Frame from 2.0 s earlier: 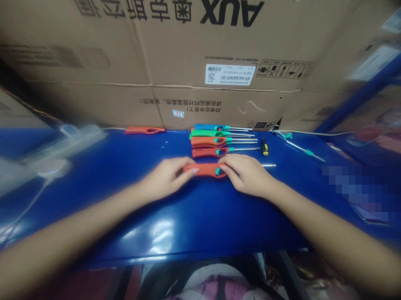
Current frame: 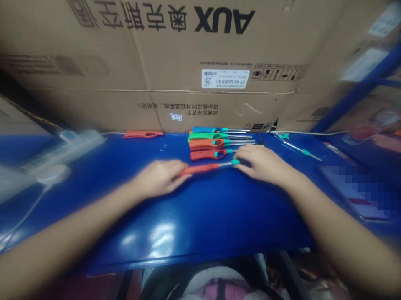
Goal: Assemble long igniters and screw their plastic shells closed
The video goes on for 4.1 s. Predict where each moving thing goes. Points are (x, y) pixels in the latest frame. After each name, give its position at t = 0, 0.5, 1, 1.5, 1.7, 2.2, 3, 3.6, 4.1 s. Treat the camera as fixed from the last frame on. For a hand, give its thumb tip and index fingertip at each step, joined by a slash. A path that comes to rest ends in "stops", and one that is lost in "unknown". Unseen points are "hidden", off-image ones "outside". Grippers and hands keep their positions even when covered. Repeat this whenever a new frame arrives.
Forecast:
orange long igniter: (202, 168) (200, 172) (200, 180) (207, 174) (210, 173) (210, 175) (211, 179) (207, 182) (207, 183)
black and yellow screwdriver: (261, 142) (261, 142) (261, 142) (261, 142) (261, 142) (244, 146) (217, 151) (183, 147) (176, 150)
left hand: (188, 176)/(188, 171) (197, 180)/(191, 187) (195, 188)/(187, 190) (194, 180)/(197, 170) (191, 180)/(193, 172) (189, 183)/(193, 172) (199, 189)/(202, 176) (199, 192)/(205, 177) (195, 192)/(207, 178)
right hand: (235, 166)/(235, 163) (223, 173)/(219, 172) (223, 179)/(224, 182) (231, 172)/(231, 172) (237, 169)/(235, 170) (253, 151)/(250, 144) (210, 153)/(205, 149) (181, 150)/(175, 146) (174, 152)/(169, 149)

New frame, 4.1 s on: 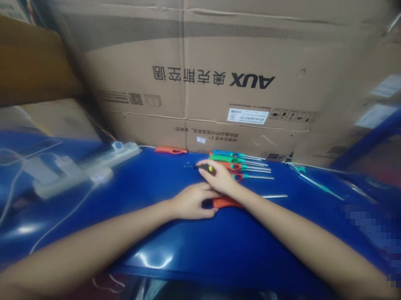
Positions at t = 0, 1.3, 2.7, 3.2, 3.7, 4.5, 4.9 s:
orange long igniter: (227, 203) (242, 209) (243, 209) (235, 210) (237, 209) (234, 211) (234, 211)
black and yellow screwdriver: (207, 168) (255, 176) (251, 184) (247, 185) (250, 183) (243, 186) (242, 182)
left hand: (215, 210)/(227, 198) (224, 221)/(231, 204) (226, 217)/(226, 216) (225, 221)/(224, 220) (225, 224)/(234, 202) (225, 221)/(232, 208) (227, 221)/(232, 208)
right hand: (201, 169)/(197, 166) (262, 157)/(257, 170) (252, 170)/(248, 178) (239, 198)/(244, 170) (240, 195)/(247, 166) (235, 199)/(238, 171) (235, 193)/(236, 166)

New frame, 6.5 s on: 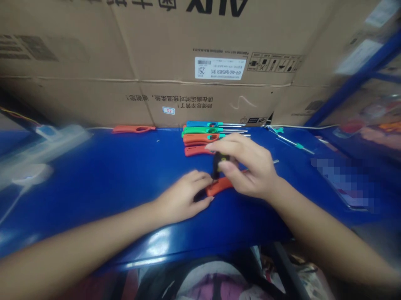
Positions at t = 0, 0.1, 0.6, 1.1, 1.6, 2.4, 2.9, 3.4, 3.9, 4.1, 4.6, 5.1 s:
right hand: (219, 164)/(206, 153) (223, 157)/(204, 153) (221, 160)/(206, 144) (214, 170)/(206, 156) (220, 161)/(203, 148) (219, 161)/(204, 152) (215, 165)/(205, 155) (217, 165)/(200, 152) (221, 164)/(199, 153) (212, 172)/(206, 159) (220, 164)/(210, 160) (222, 163)/(201, 155)

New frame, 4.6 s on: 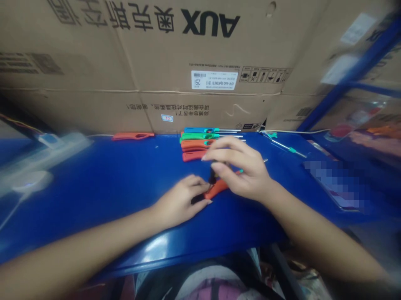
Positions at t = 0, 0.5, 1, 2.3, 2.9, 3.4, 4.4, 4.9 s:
orange long igniter: (219, 187) (219, 187) (215, 191) (217, 188) (219, 186) (220, 186) (206, 168) (204, 133)
black and yellow screwdriver: (214, 172) (212, 169) (207, 174) (211, 175) (211, 169) (215, 169) (254, 139) (231, 156)
left hand: (211, 200)/(215, 192) (211, 200)/(216, 193) (211, 199)/(214, 195) (212, 199)/(213, 195) (212, 200)/(215, 191) (211, 199)/(215, 191) (194, 170)/(197, 164) (194, 134)/(195, 132)
right hand: (214, 168)/(205, 165) (216, 168)/(197, 160) (211, 175)/(189, 163) (214, 173)/(196, 168) (216, 168)/(197, 160) (216, 167)/(199, 162) (265, 121)/(258, 125) (236, 143)/(236, 147)

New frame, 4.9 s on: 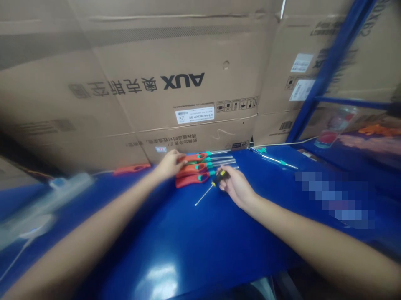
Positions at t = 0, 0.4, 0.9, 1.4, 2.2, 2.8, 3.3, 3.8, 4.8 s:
black and yellow screwdriver: (217, 179) (215, 181) (215, 181) (217, 181) (212, 190) stops
red long igniter: (193, 179) (193, 179) (195, 180) (196, 183) (191, 191) stops
orange long igniter: (191, 169) (191, 169) (191, 169) (193, 176) (192, 180) (191, 181) stops
left hand: (186, 161)/(187, 158) (182, 167)/(181, 168) (181, 185)/(178, 181) (183, 191)/(183, 184) (181, 187)/(181, 179) (181, 187)/(182, 178) (184, 176)/(179, 169) (185, 173)/(182, 171) (180, 169)/(179, 166)
right hand: (220, 166)/(221, 169) (217, 170)/(220, 173) (218, 170)/(219, 172) (218, 169)/(221, 173) (209, 179)/(209, 180) stops

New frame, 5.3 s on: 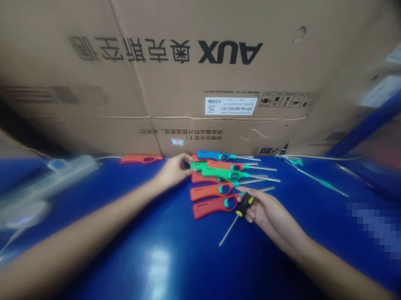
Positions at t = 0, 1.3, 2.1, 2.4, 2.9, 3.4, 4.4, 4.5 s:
black and yellow screwdriver: (243, 206) (235, 208) (266, 174) (299, 160) (257, 171) (185, 176) (189, 171) (191, 170)
green long igniter: (204, 167) (201, 170) (213, 232) (213, 219) (214, 218) (207, 223) stops
left hand: (195, 170)/(193, 163) (184, 183)/(185, 167) (193, 247)/(199, 230) (197, 231)/(201, 215) (200, 228)/(204, 210) (194, 235)/(207, 218) (181, 210)/(177, 207) (165, 188)/(158, 186)
right hand: (245, 189)/(239, 187) (227, 214)/(223, 196) (252, 170)/(259, 178) (278, 155)/(278, 167) (230, 163)/(232, 183) (172, 180)/(172, 179) (178, 169)/(181, 168) (180, 167)/(183, 166)

